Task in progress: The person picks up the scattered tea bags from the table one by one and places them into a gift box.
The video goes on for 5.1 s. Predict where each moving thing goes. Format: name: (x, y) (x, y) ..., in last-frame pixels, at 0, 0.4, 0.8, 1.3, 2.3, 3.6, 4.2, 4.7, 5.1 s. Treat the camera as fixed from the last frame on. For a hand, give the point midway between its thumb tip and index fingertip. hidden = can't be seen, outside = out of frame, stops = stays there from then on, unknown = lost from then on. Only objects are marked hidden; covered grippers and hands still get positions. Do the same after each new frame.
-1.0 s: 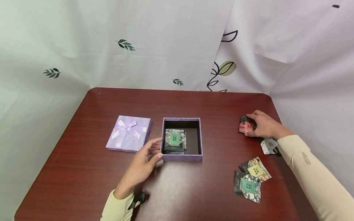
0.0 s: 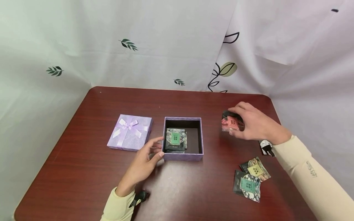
red-label tea bag: (233, 122) (216, 125) (189, 126) (174, 136) (172, 140) stops
white-label tea bag: (267, 146) (267, 146) (267, 146) (267, 146) (267, 146) (267, 146) (269, 143) (270, 143) (267, 138)
right hand: (229, 122) (211, 125) (185, 126) (171, 137) (169, 138) (261, 132) (269, 142) (271, 144) (269, 139)

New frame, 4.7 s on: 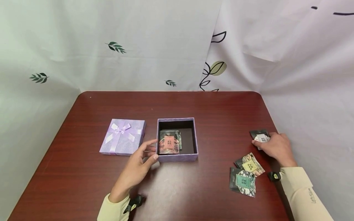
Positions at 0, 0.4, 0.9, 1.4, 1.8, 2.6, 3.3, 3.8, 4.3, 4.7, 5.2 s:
white-label tea bag: (261, 138) (258, 133) (253, 127) (223, 120) (194, 124) (168, 138) stops
right hand: (262, 139) (260, 135) (253, 127) (224, 120) (193, 125) (167, 139) (165, 141) (169, 135) (206, 143) (229, 167) (238, 180)

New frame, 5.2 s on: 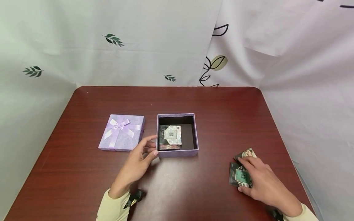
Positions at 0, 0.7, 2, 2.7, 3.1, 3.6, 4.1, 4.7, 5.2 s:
green-label tea bag: (241, 176) (241, 177) (214, 146) (174, 131) (169, 133) stops
right hand: (237, 176) (239, 181) (212, 148) (172, 132) (166, 135) (165, 137) (169, 133) (204, 128) (234, 140)

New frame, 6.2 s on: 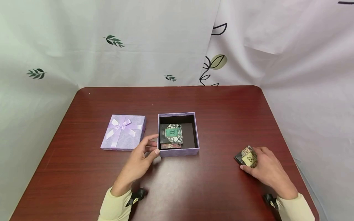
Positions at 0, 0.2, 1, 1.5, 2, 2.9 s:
yellow-label tea bag: (247, 158) (247, 157) (240, 150) (223, 138) (190, 129) (164, 134)
right hand: (247, 158) (248, 159) (241, 148) (225, 135) (192, 127) (164, 134)

